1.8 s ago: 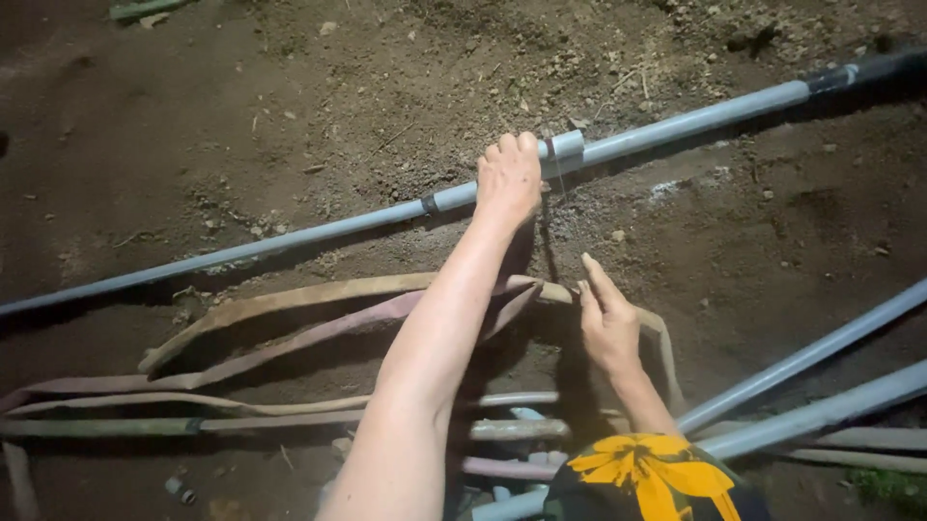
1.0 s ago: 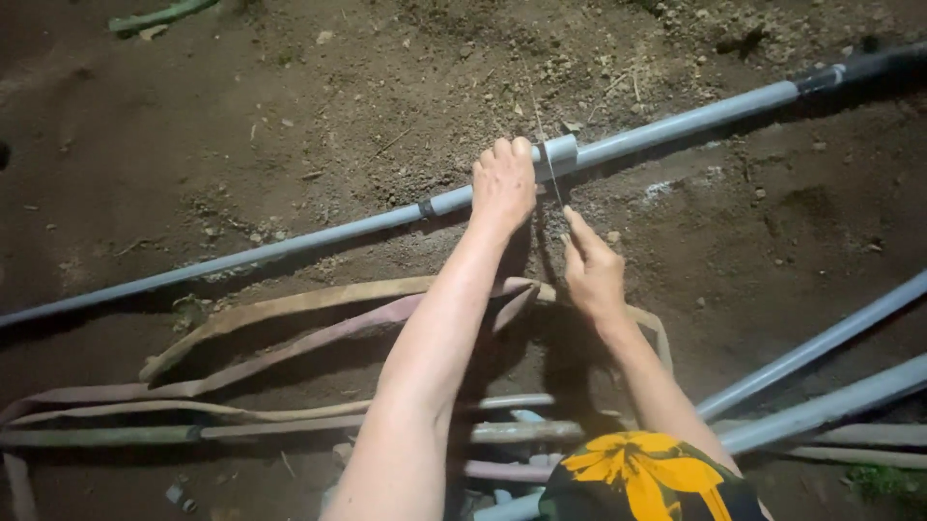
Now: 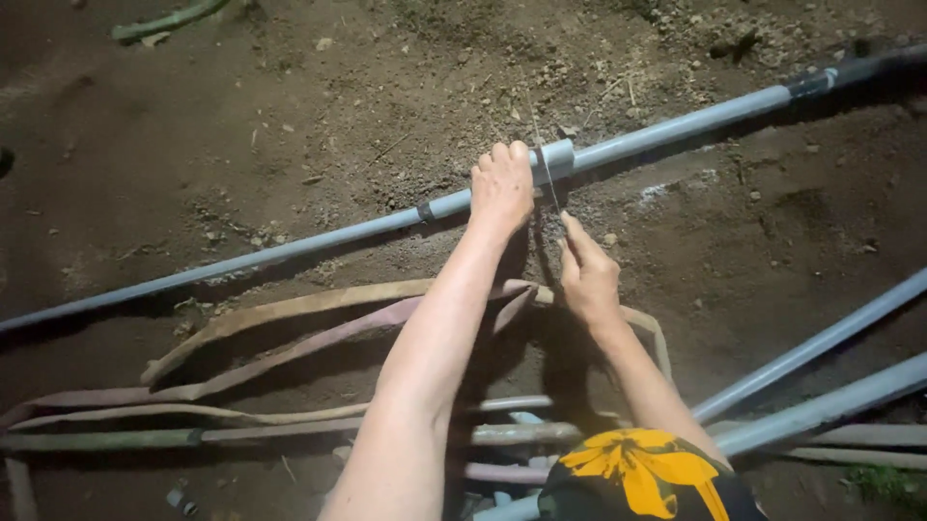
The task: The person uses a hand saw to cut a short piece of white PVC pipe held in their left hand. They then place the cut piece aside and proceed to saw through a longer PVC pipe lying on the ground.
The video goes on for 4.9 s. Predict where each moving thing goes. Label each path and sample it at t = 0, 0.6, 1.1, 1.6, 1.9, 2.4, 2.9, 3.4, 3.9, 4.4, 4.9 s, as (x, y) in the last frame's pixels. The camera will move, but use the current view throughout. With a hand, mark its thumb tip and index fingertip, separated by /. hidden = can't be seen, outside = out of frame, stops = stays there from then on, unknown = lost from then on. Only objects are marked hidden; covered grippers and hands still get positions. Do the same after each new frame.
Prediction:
thin hand saw blade: (546, 162) (546, 175) (551, 206) (551, 208) (542, 168) (546, 175) (547, 180) (545, 172) (548, 200) (552, 215) (552, 210)
right hand: (559, 241)/(562, 213) (557, 253)/(559, 226) (565, 288)/(568, 259) (561, 286)/(564, 259) (555, 247)/(556, 219) (557, 253)/(560, 226) (557, 258)/(559, 231) (555, 251)/(556, 222) (559, 279)/(562, 250) (563, 290)/(566, 262) (565, 288)/(566, 259)

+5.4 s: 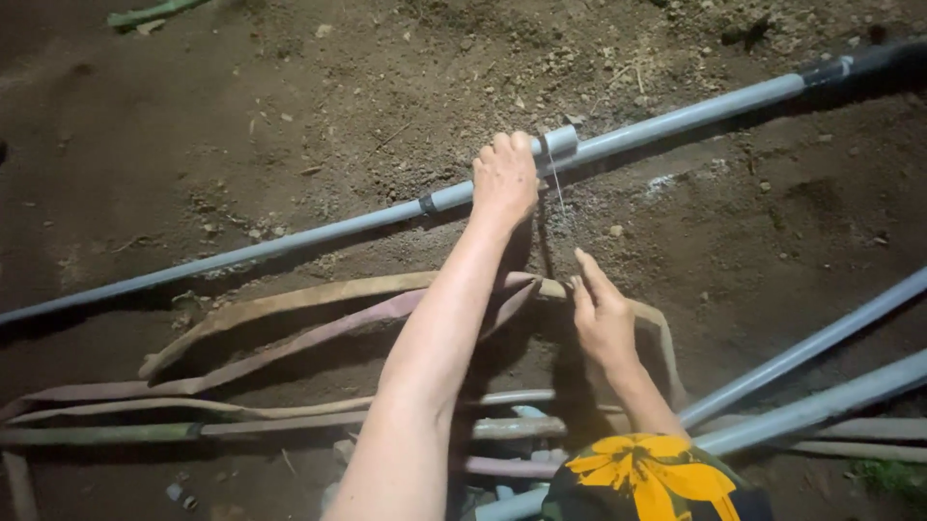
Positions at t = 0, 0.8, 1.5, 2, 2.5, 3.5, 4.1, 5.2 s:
thin hand saw blade: (561, 198) (562, 212) (564, 213) (601, 204) (577, 209) (572, 217) (565, 197) (565, 185)
left hand: (531, 185)/(517, 151) (534, 186)/(518, 151) (537, 177)/(522, 136) (531, 167)/(521, 144) (525, 173)/(522, 153) (523, 163)/(523, 159) (523, 161)/(524, 160) (529, 155)/(525, 159)
right hand: (574, 280)/(577, 251) (574, 295)/(578, 265) (577, 287)/(582, 260) (618, 298)/(618, 265) (596, 290)/(595, 264) (593, 294)/(593, 266) (586, 278)/(588, 248) (585, 264)/(588, 235)

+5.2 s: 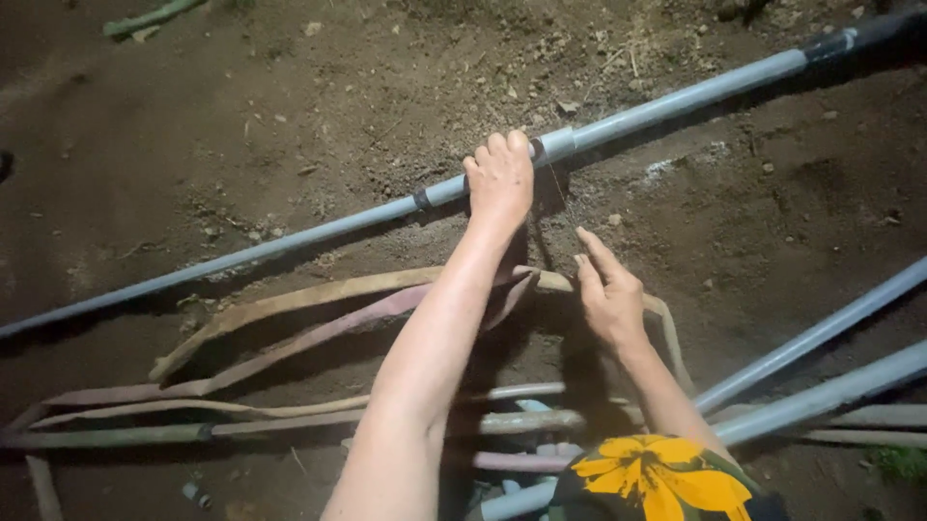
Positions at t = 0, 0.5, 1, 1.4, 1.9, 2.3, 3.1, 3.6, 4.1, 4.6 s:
thin hand saw blade: (556, 179) (556, 179) (560, 198) (560, 199) (551, 175) (551, 179) (550, 170) (549, 168) (553, 203) (635, 204)
short gray-white PVC pipe: (542, 149) (541, 149) (542, 150) (542, 152) (541, 152) (541, 153) (542, 152) (542, 152) (540, 156) (530, 177)
left hand: (519, 150)/(515, 154) (516, 152)/(515, 154) (517, 155)/(516, 157) (514, 155)/(513, 155) (518, 159)/(513, 157) (515, 155)/(513, 158) (515, 156)/(513, 156) (513, 153)/(512, 156) (513, 155)/(511, 157) (518, 212)/(513, 133)
right hand: (579, 259)/(581, 229) (580, 260)/(581, 230) (585, 281)/(587, 250) (583, 278)/(583, 249) (573, 254)/(573, 225) (574, 256)/(574, 227) (571, 243)/(571, 216) (568, 248)/(570, 218) (576, 285)/(574, 255) (616, 291)/(651, 241)

